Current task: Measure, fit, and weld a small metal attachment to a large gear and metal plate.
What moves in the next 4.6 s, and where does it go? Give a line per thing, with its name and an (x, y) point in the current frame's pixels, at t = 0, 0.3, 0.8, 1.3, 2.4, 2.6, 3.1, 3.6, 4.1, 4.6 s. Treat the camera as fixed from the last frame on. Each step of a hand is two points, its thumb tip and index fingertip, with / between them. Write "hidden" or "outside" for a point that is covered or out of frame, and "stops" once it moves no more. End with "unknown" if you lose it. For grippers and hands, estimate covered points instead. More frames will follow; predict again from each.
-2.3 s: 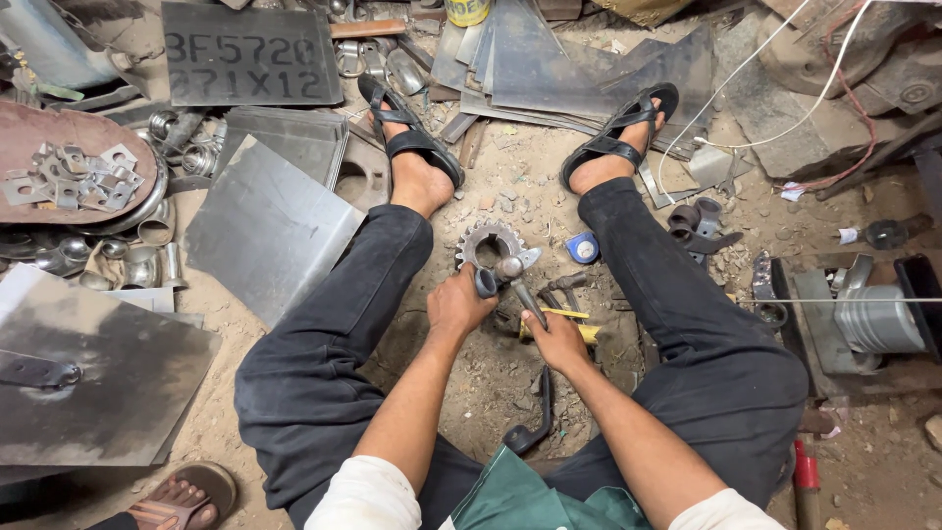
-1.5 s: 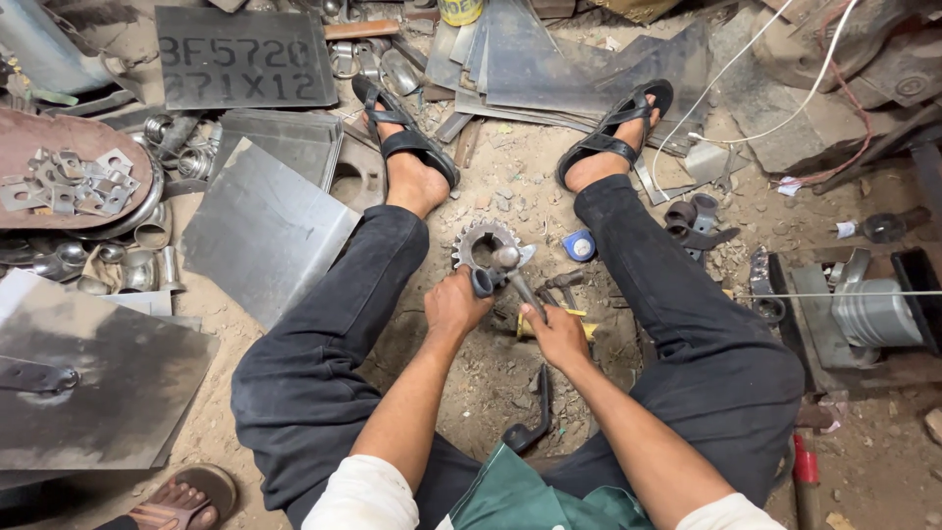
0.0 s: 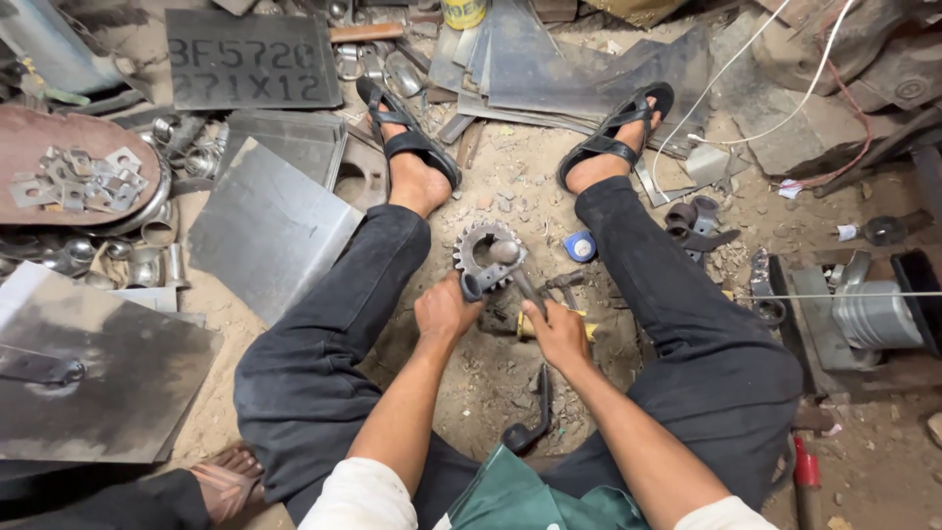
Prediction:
ball-peen hammer: (520, 280) (528, 284) (552, 267) (557, 259) (554, 266) (533, 287) (533, 284) (539, 275) (585, 275) (593, 270)
perforated metal bracket with ring: (487, 277) (490, 278) (494, 277) (494, 278) (495, 280) (491, 280) (492, 279) (493, 285) (441, 353) (429, 377)
left hand: (482, 300)/(458, 283) (480, 301)/(459, 284) (482, 306)/(461, 288) (482, 305)/(461, 286) (481, 306)/(462, 291) (479, 305)/(462, 288) (481, 305)/(461, 288) (483, 310)/(465, 292) (440, 370)/(429, 346) (459, 299)/(442, 281)
right hand: (523, 304)/(536, 319) (534, 304)/(537, 309) (547, 291)/(549, 300) (554, 287)/(557, 299) (550, 292)/(550, 308) (538, 308)/(547, 329) (540, 305)/(545, 326) (541, 300)/(547, 312) (585, 304)/(600, 301) (543, 284)/(563, 255)

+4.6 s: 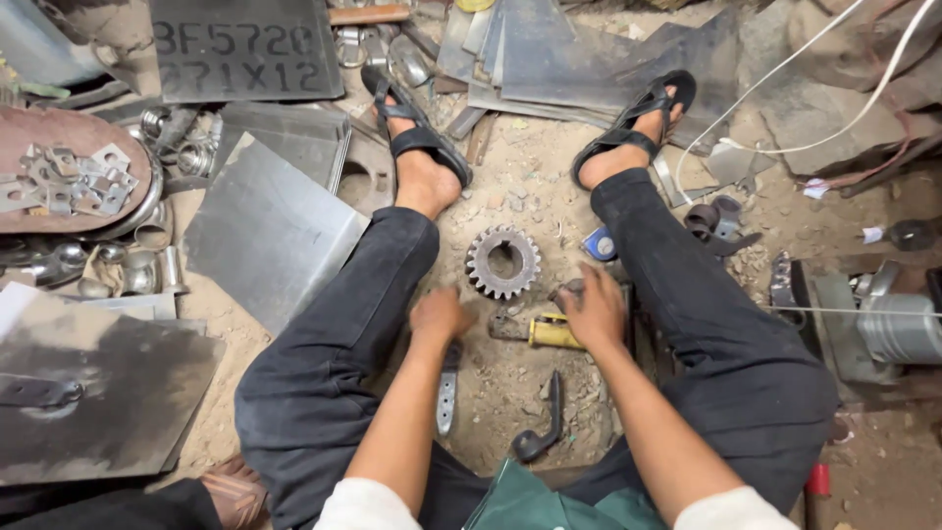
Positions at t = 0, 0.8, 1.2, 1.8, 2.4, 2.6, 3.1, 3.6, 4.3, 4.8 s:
large steel gear: (503, 261) (501, 241) (505, 246) (501, 221) (489, 211) (493, 202) (495, 225) (492, 227) (492, 222) (495, 215)
yellow welding ground clamp: (552, 331) (552, 331) (552, 331) (552, 331) (552, 331) (552, 331) (552, 331) (552, 331) (531, 324) (529, 317)
left hand: (475, 310)/(457, 290) (499, 248)/(464, 231) (498, 258)/(472, 252) (494, 232)/(465, 216) (486, 217)/(466, 232) (493, 218)/(465, 233) (481, 225)/(451, 208) (483, 235)/(448, 242) (457, 277)/(443, 269) (489, 219)/(455, 215)
right hand: (562, 293)/(583, 263) (513, 250)/(534, 221) (520, 249)/(532, 223) (512, 222)/(526, 195) (494, 193)/(488, 165) (488, 201)/(484, 171) (502, 218)/(514, 197) (494, 217)/(493, 188) (537, 343)/(530, 302) (534, 337)/(527, 291)

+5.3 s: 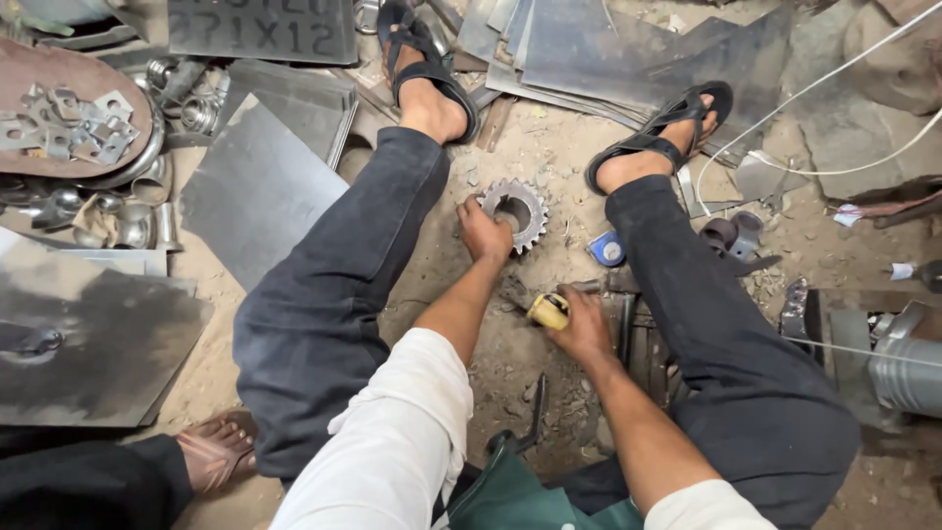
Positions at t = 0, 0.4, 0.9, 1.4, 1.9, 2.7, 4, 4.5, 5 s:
yellow welding ground clamp: (548, 311) (548, 308) (545, 308) (569, 335) (580, 337) (588, 337) (569, 333) stops
yellow electrode holder with welding rod: hidden hidden hidden hidden outside outside outside (634, 313) (632, 322)
left hand: (499, 216)/(476, 194) (508, 214)/(475, 194) (515, 233)/(491, 203) (544, 345)/(535, 311) (557, 327)/(573, 300) (565, 323)/(576, 299) (557, 319)/(575, 304) stops
right hand: (551, 330)/(562, 284) (548, 324)/(565, 285) (544, 325)/(558, 291) (582, 298)/(603, 257) (801, 517)/(798, 517) (702, 392)/(726, 385) outside (651, 355)/(652, 289) (629, 359)/(650, 314)

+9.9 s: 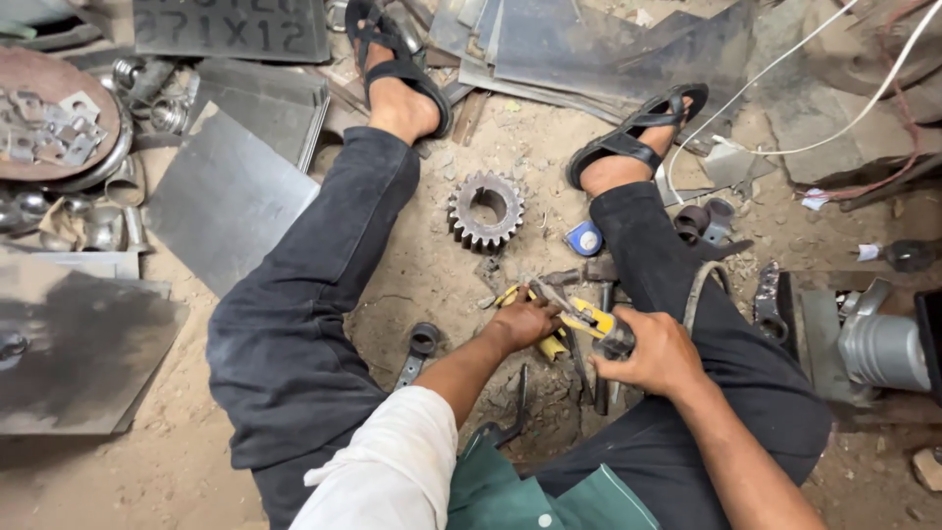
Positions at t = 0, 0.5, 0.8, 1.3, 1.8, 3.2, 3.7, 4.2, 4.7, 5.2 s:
yellow welding ground clamp: (546, 340) (547, 342) (545, 341) (550, 333) hidden (535, 322) stops
yellow electrode holder with welding rod: (599, 325) (598, 328) (596, 324) (597, 326) (599, 326) (612, 330) (601, 331) (598, 329) (596, 329) (613, 293)
right hand: (597, 361)/(615, 314) (597, 364)/(615, 318) (594, 361)/(613, 319) (595, 363)/(612, 317) (596, 364)/(610, 327) (607, 367)/(621, 326) (599, 369)/(616, 322) (595, 364)/(612, 319) (596, 366)/(613, 319) (599, 336)/(611, 325)

